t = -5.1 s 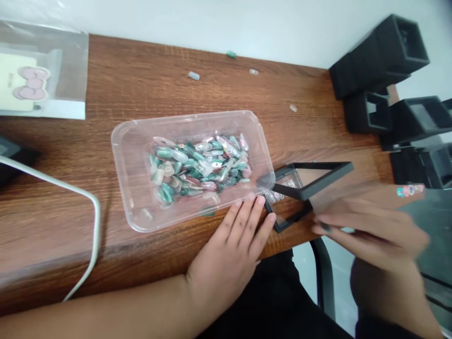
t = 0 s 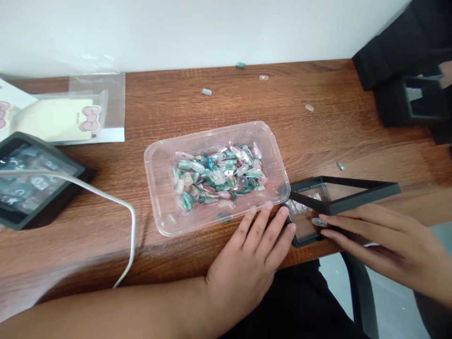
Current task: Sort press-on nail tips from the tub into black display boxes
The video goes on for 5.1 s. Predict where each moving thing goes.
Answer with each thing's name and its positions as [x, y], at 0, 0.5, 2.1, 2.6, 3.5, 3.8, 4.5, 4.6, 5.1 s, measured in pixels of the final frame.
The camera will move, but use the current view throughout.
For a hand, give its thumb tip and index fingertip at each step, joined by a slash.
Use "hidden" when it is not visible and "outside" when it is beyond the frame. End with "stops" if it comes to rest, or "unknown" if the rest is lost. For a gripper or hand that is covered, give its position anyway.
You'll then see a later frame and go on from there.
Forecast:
silver glitter nail tip: [319, 222] [316, 220] [292, 222] stops
silver glitter nail tip: hidden hidden hidden hidden hidden [253, 181] [395, 306] [376, 273] [317, 220]
left hand: [275, 265]/[293, 227] [274, 264]/[292, 226] [272, 265]/[291, 225] [273, 264]/[293, 228] [284, 269]/[301, 231] [279, 265]/[311, 245] [302, 304]/[368, 332] [293, 291]/[340, 280] [283, 276]/[305, 252]
right hand: [335, 231]/[322, 222] [332, 226]/[323, 224] [336, 232]/[333, 229] unknown

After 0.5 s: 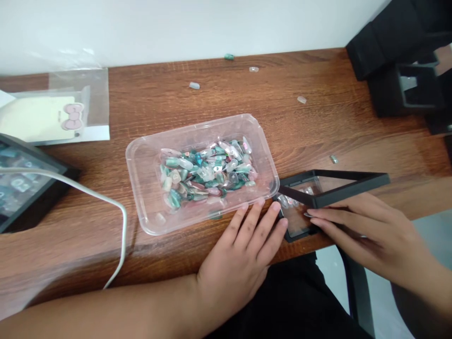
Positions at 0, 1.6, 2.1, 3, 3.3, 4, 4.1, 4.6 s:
silver glitter nail tip: [308, 215] [284, 217] stops
silver glitter nail tip: hidden hidden hidden hidden [238, 177] [376, 301] [362, 267] [308, 214]
left hand: [267, 260]/[284, 221] [266, 261]/[283, 221] [266, 260]/[285, 223] [277, 264]/[293, 226] [271, 261]/[302, 239] [294, 298]/[351, 327] [285, 286]/[327, 274] [276, 272]/[297, 247]
right hand: [323, 220]/[314, 219] [327, 226]/[323, 223] unknown

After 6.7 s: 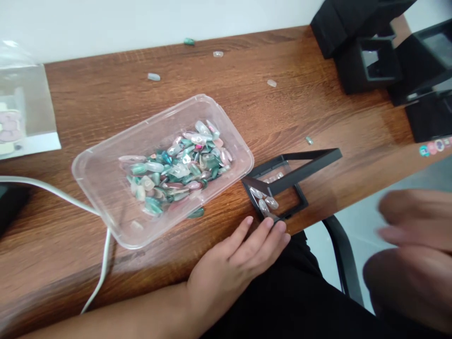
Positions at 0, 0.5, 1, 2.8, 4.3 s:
silver glitter nail tip: hidden hidden hidden [399, 138] [290, 186]
left hand: [257, 258]/[287, 238] [284, 268]/[311, 260] [276, 260]/[299, 248] [250, 260]/[281, 234] [253, 256]/[279, 228]

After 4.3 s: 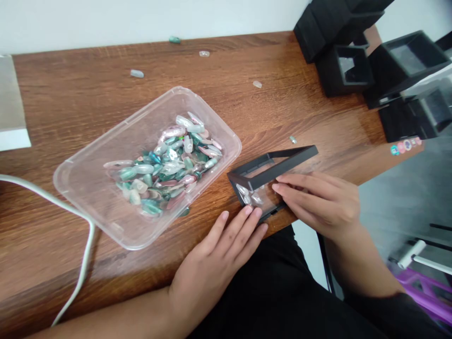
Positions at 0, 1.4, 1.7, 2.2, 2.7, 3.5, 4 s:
silver glitter nail tip: [275, 185] [272, 186] [274, 185] [264, 195] [263, 189] [255, 199] [255, 199]
right hand: [285, 193]/[277, 190] [279, 190]/[278, 186] [278, 191]/[279, 192] [272, 198]/[274, 200] [266, 195]/[271, 196] unknown

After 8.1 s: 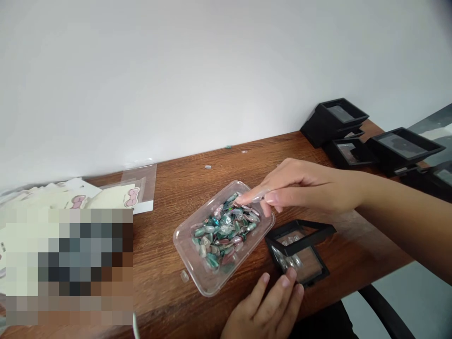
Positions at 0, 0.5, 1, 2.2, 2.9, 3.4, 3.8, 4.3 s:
silver glitter nail tip: [258, 199] [319, 212] hidden outside [321, 266] [308, 250] [309, 251] [305, 246]
left hand: [287, 311]/[300, 288] [296, 334]/[303, 287] outside unknown
right hand: [266, 204]/[239, 207] [332, 224]/[327, 242] unknown

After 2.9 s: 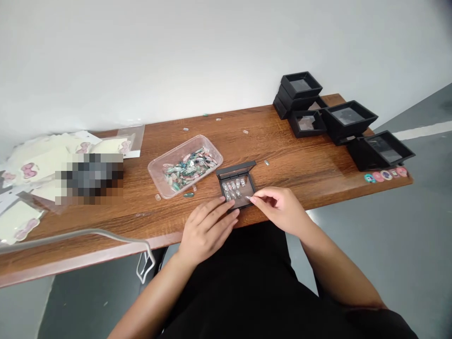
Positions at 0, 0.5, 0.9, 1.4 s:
left hand: [231, 222]/[238, 212] [232, 222]/[238, 214] [231, 224]/[239, 214] [239, 221]/[235, 197]
right hand: [251, 199]/[254, 208] [248, 190]/[258, 199] [250, 195]/[254, 195] [248, 192]/[253, 196]

